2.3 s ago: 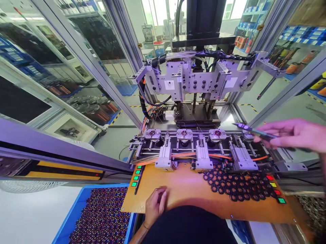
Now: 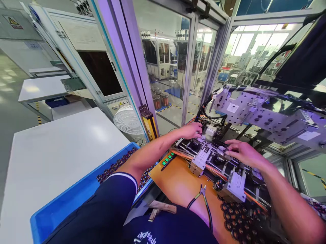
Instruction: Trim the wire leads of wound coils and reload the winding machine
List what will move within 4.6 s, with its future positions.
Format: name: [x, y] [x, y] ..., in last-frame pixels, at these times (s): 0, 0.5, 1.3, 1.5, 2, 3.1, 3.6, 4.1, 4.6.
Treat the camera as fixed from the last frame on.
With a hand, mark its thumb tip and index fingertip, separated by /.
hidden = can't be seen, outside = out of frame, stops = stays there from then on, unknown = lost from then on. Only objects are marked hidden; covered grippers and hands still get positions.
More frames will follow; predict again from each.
wound copper coil: [200, 134] [181, 177] stops
wound copper coil: [226, 149] [187, 186] [187, 183] stops
wound copper coil: hidden hidden [271, 177] [272, 178] [290, 189] [233, 213] [218, 204] [174, 186] [178, 184]
wound copper coil: hidden hidden [306, 201] [305, 200] outside [251, 218] [238, 218] [184, 190] [183, 187]
left hand: [201, 138]/[200, 136] [182, 180]/[183, 179] [263, 180]/[264, 176] [262, 180]/[261, 179] [273, 183]/[270, 190] [232, 218]/[226, 212] [216, 206]/[218, 200] [178, 190]/[176, 185] [185, 198]/[185, 176]
right hand: [226, 154]/[228, 157] [184, 188]/[186, 189] [304, 201]/[314, 204] [308, 198]/[315, 203] outside [248, 227]/[251, 226] [232, 223]/[246, 226] [182, 195]/[183, 192] [216, 224]/[220, 221]

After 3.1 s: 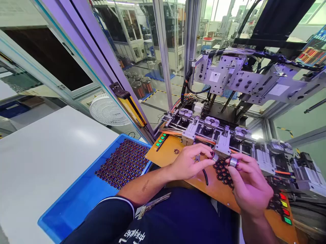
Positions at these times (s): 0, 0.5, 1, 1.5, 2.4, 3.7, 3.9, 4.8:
wound copper coil: [214, 156] [203, 154] [170, 159] [173, 157] stops
wound copper coil: [232, 163] [223, 166] [179, 162] [178, 159] stops
bare black stator core: hidden hidden hidden [216, 176] [205, 170] [185, 110] stops
left hand: [216, 163]/[211, 161] [203, 160]/[204, 154] [173, 162]/[172, 159] [181, 166]/[178, 149] [195, 173]/[196, 158] [184, 163]/[182, 150] [184, 162]/[181, 150] [185, 168]/[181, 150]
right hand: [229, 167]/[231, 165] [218, 169]/[227, 166] [177, 164]/[178, 162] [209, 177]/[211, 174] [207, 174]/[207, 174] [185, 111]/[185, 113] [185, 111]/[186, 113] [189, 115]/[185, 114]

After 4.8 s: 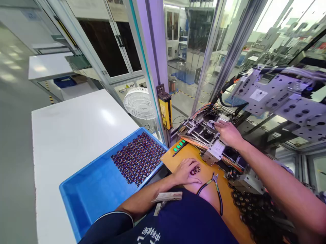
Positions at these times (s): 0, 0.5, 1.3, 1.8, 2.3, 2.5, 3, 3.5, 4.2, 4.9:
bare black stator core: hidden hidden [242, 201] [234, 205] [235, 177] [247, 144] [242, 142] stops
left hand: [201, 187]/[200, 164] [216, 138]/[216, 127] [216, 164]/[219, 149] [235, 217]/[240, 202] [218, 183]/[222, 171] [199, 166]/[199, 157] [193, 166]/[192, 159] [192, 165]/[192, 158] [232, 167]/[234, 151] [254, 189]/[260, 166]
right hand: [217, 130]/[213, 127] [257, 186]/[264, 174] [239, 206]/[236, 204] [237, 215]/[236, 212] [238, 180]/[233, 178] [251, 148]/[247, 149] [246, 144]/[242, 145] [251, 149]/[242, 144] [269, 210]/[269, 196] [248, 224]/[244, 220]

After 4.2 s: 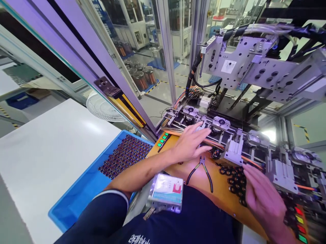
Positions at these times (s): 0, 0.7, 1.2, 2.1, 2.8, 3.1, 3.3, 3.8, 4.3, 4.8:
bare black stator core: hidden [239, 188] [229, 190] [217, 171] [260, 136] [257, 136] [258, 136] stops
bare black stator core: hidden hidden hidden hidden hidden hidden hidden hidden [222, 171] [226, 184]
left hand: [209, 150]/[209, 133] [230, 166]/[233, 143] [231, 196]/[233, 184] [220, 178]/[222, 168] [178, 159]/[176, 149] [178, 158]/[177, 149] [177, 158]/[177, 149] [200, 174]/[201, 171] [219, 183]/[219, 176] [226, 188]/[224, 184]
right hand: [246, 181]/[243, 170] [235, 194]/[232, 191] [230, 196]/[228, 194] [217, 175]/[214, 175] [263, 137]/[259, 138] [259, 138]/[256, 137] [266, 143]/[257, 139] [269, 149]/[256, 140] [271, 173]/[278, 159] [240, 197]/[239, 185]

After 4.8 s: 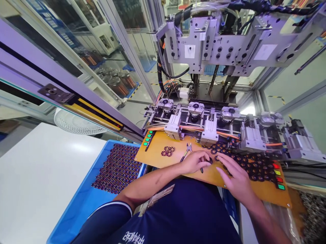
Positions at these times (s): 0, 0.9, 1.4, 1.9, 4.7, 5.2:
bare black stator core: [210, 161] [202, 167] [274, 114] [272, 116] hidden hidden
left hand: [211, 164]/[209, 162] [204, 175]/[205, 164] [164, 145]/[162, 144] [158, 149]/[154, 149] unknown
right hand: [220, 167]/[216, 156] [207, 169]/[202, 172] [280, 112]/[275, 115] [274, 115]/[271, 117] unknown

